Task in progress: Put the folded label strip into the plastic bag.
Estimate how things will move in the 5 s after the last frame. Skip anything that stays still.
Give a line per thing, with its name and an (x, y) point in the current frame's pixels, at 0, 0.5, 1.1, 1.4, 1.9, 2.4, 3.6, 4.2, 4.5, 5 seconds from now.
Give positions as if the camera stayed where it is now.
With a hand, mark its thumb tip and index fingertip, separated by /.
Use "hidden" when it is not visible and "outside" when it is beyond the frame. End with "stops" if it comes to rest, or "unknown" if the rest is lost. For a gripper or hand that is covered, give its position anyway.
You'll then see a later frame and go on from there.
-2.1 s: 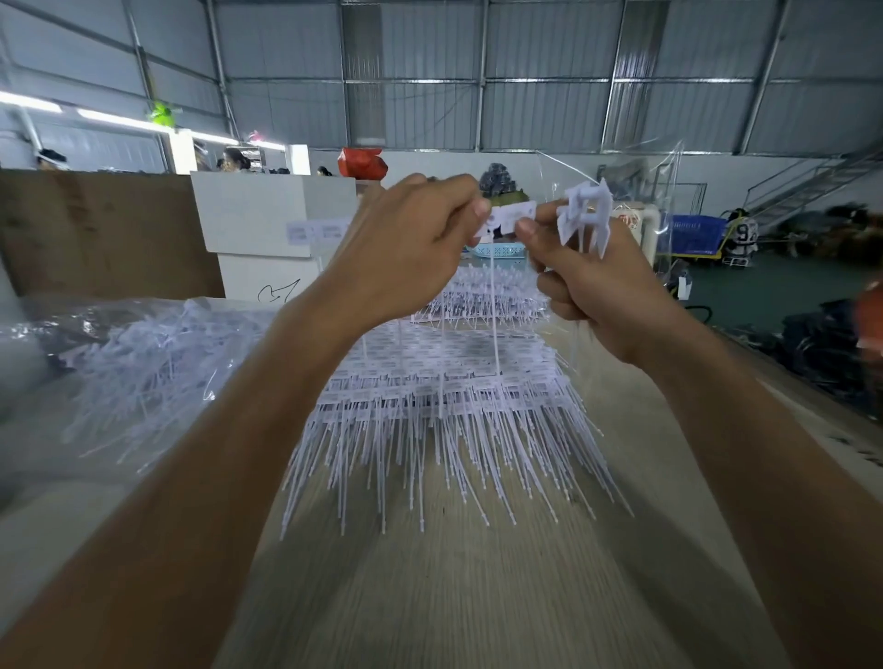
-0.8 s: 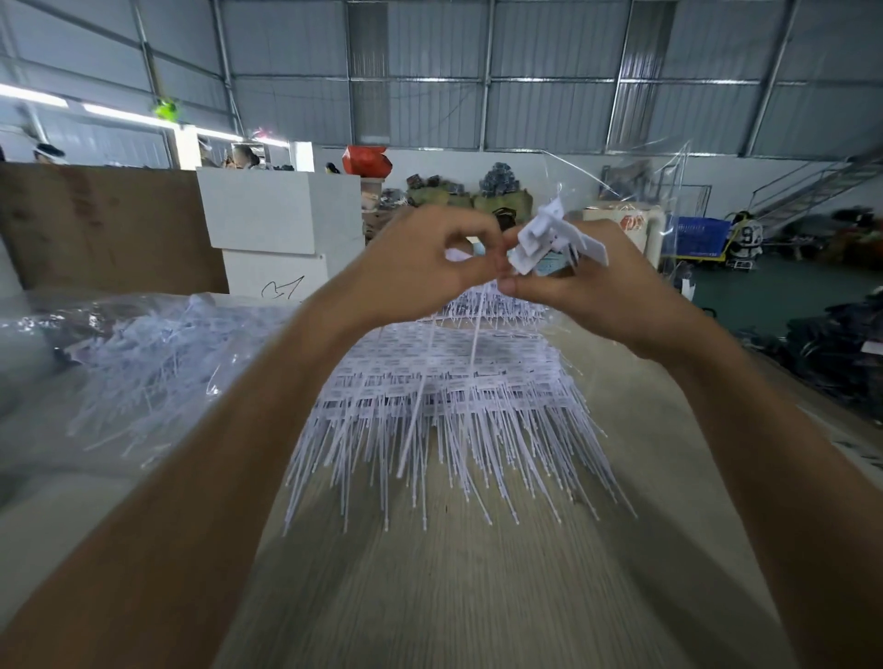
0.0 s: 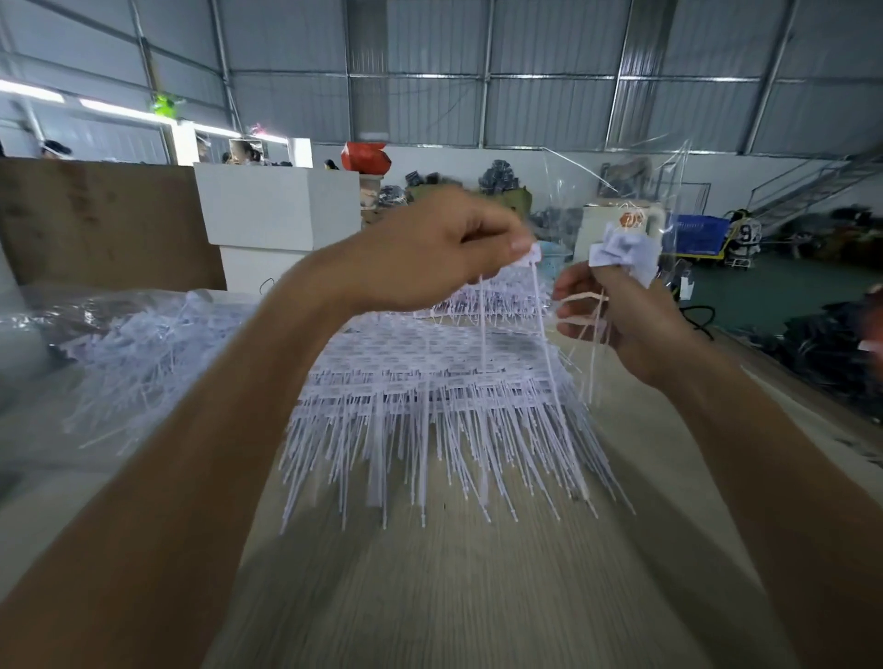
bunch of white plastic label tags: (620, 255) (572, 253) (551, 247) (529, 263) (543, 247) (559, 238) (560, 227) (574, 222) (571, 222) (574, 230)
left hand: (516, 240)/(514, 271) (492, 286)/(495, 253) (469, 233)/(483, 235) (463, 246)/(481, 237) (494, 230)/(491, 238) (519, 285)/(518, 260) (455, 233)/(438, 275) (463, 248)/(431, 266) (465, 257)/(424, 271) (465, 232)/(452, 276)
right hand: (588, 253)/(561, 288) (503, 282)/(520, 282) (508, 258)/(516, 241) (534, 265)/(505, 241) (497, 264)/(500, 262) (533, 258)/(527, 267) (505, 247)/(514, 250) (506, 243)/(518, 239) (502, 240)/(513, 239) (511, 246)/(515, 249)

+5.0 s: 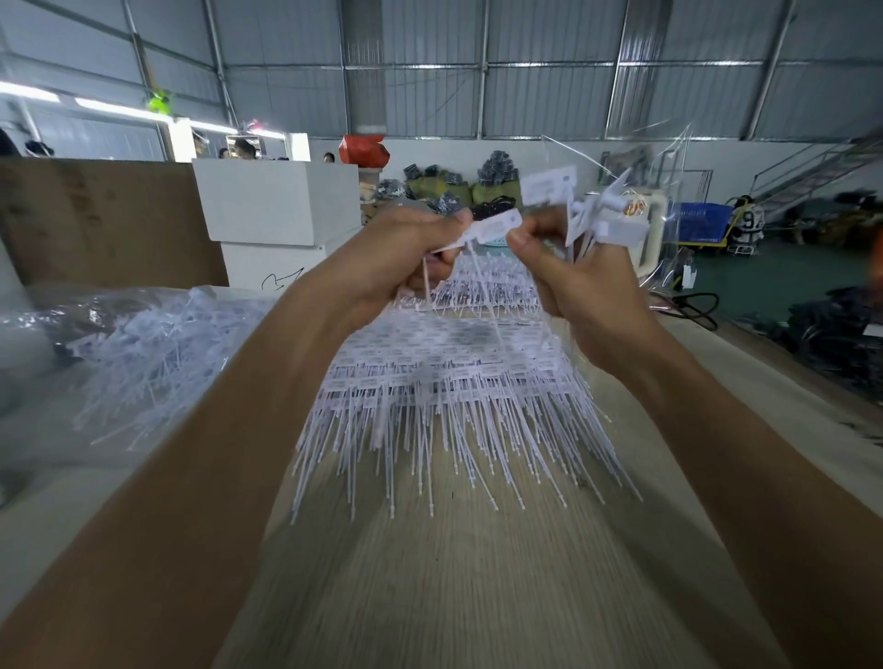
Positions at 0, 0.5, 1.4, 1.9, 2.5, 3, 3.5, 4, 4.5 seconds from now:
bunch of white plastic label tags: (577, 218) (564, 240) (546, 246) (592, 248) (547, 245) (538, 242) (533, 249) (528, 273) (533, 261)
left hand: (467, 222)/(455, 267) (492, 227)/(468, 271) (503, 259)/(473, 292) (495, 283)/(518, 277) (482, 254)/(478, 273) (472, 239)/(474, 260) (480, 258)/(485, 262) (483, 311)/(488, 312) (472, 301)/(484, 255)
right hand: (514, 235)/(518, 239) (520, 258)/(524, 273) (516, 254)/(518, 277) (566, 255)/(552, 292) (499, 281)/(516, 303) (504, 261)/(499, 252) (504, 260)/(501, 268) (523, 293)/(507, 311) (493, 278)/(504, 296)

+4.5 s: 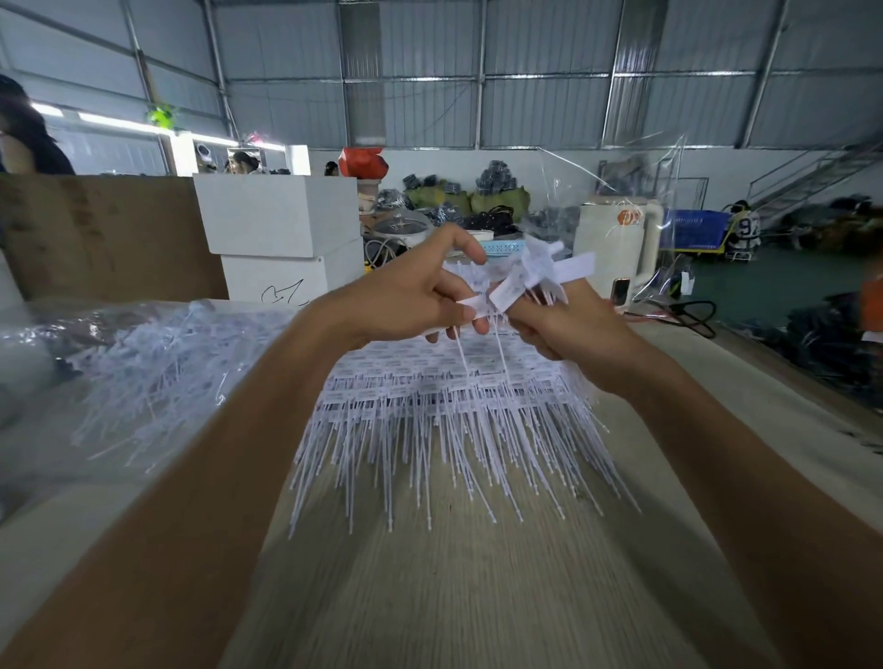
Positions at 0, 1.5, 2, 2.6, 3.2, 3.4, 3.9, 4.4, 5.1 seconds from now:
bunch of white plastic label tags: (528, 274) (532, 258) (529, 259) (536, 261) (535, 263) (530, 258) (534, 261) (523, 260) (490, 241)
left hand: (469, 314)/(480, 268) (469, 252)/(479, 251) (465, 247)/(474, 247) (488, 282)/(490, 282) (494, 277)/(489, 269) (486, 261)/(480, 256) (488, 238)/(512, 231) (562, 278)/(547, 201) (535, 244)/(502, 260)
right hand: (489, 291)/(501, 308) (508, 268)/(505, 263) (491, 291)/(500, 273) (522, 274)/(508, 294) (501, 278)/(481, 307) (500, 280)/(478, 297) (479, 286)/(483, 307) (482, 311)/(477, 321) (443, 312)/(443, 334)

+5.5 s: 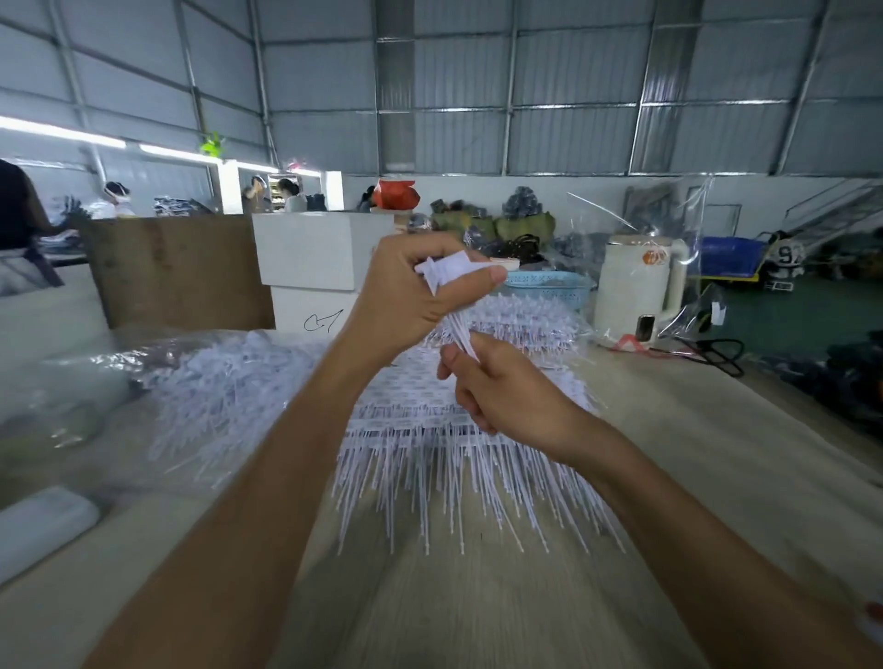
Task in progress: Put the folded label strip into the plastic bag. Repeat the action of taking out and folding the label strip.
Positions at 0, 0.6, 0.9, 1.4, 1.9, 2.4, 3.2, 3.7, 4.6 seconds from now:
bunch of white plastic label tags: (448, 283) (394, 356) (285, 323) (190, 477) (245, 365) (206, 298) (270, 357) (220, 412) (255, 360)
clear plastic bag of loose tags: (232, 403) (232, 403) (232, 403) (232, 403) (232, 403) (232, 403) (232, 403) (239, 394) (215, 375)
left hand: (496, 266)/(478, 281) (423, 377)/(450, 401) (305, 354)/(330, 388) (163, 489)/(145, 521) (235, 385)/(229, 382) (202, 333)/(200, 346) (249, 368)/(242, 368) (201, 429)/(195, 433) (225, 378)/(229, 371)
right hand: (445, 341)/(448, 376) (410, 441)/(409, 388) (315, 532)/(317, 461) (307, 564)/(285, 524) (313, 566)/(307, 565) (313, 566)/(308, 568) (316, 570)/(304, 567) (345, 398)/(331, 395) (327, 314)/(314, 322)

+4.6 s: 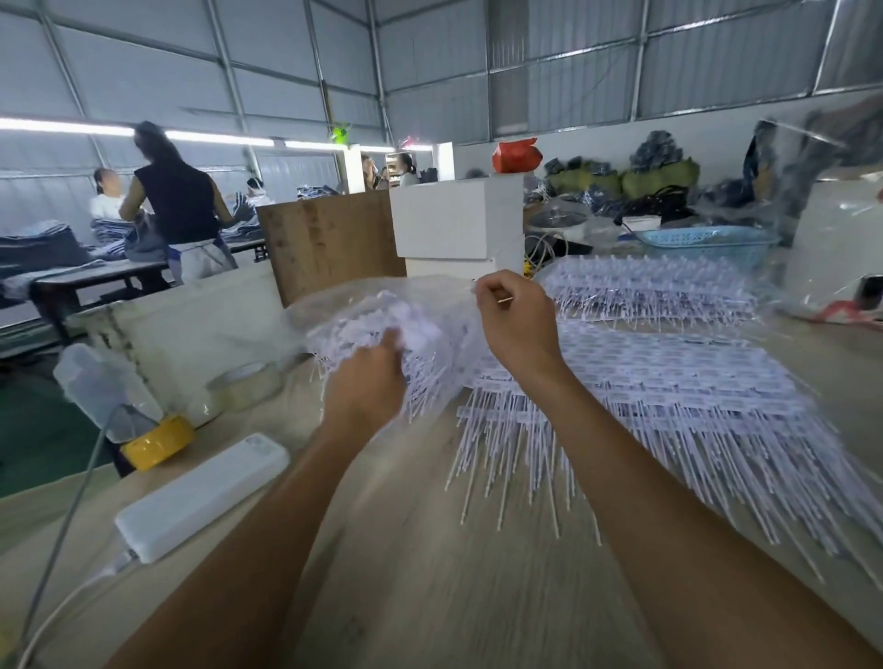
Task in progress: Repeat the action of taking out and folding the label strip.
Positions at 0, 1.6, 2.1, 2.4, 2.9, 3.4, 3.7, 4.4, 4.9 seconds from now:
clear plastic bag of loose tags: (386, 345) (386, 348) (370, 351) (373, 346) (396, 344) (396, 359) (382, 370) stops
long white label strip with ties: hidden hidden hidden hidden hidden hidden hidden (610, 393) (650, 395)
right hand: (485, 283)/(471, 293) (475, 283)/(461, 287) (448, 314)/(432, 320) (443, 305)/(433, 311) (509, 289)/(494, 293) (533, 292)/(506, 287) (629, 219)/(602, 212) (781, 404)/(792, 379) (794, 403)/(795, 391)

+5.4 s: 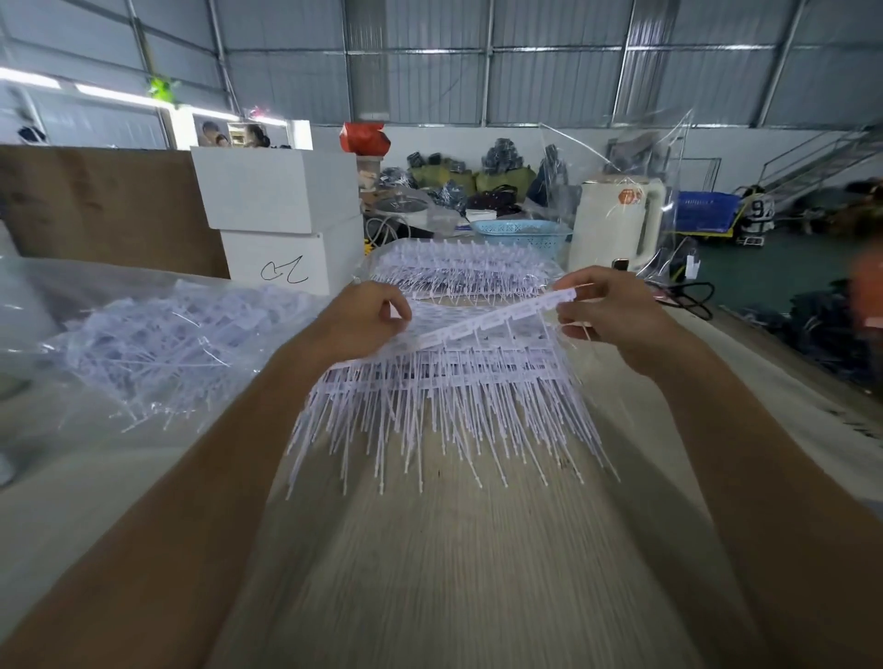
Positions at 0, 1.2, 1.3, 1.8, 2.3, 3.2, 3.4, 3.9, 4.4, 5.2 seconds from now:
long white label strip with ties: (435, 338) (383, 287) (355, 304) (363, 315) (367, 286) (351, 324) (369, 317) (370, 324) (354, 320) (366, 327)
left hand: (402, 322)/(408, 319) (400, 216)/(396, 207) (452, 249)/(449, 245) (503, 269)/(490, 272) (503, 259)/(490, 281) (470, 249)/(461, 272) (480, 258)/(482, 254) (477, 273)/(483, 283) (467, 283)/(481, 283) (463, 266)/(471, 276)
right hand: (559, 312)/(555, 294) (541, 295)/(536, 281) (524, 290)/(520, 276) (534, 270)/(529, 263) (535, 297)/(535, 288) (500, 247)/(501, 247) (526, 232)/(520, 224) (529, 259)/(521, 250) (525, 278)/(491, 279) (482, 302)/(483, 278)

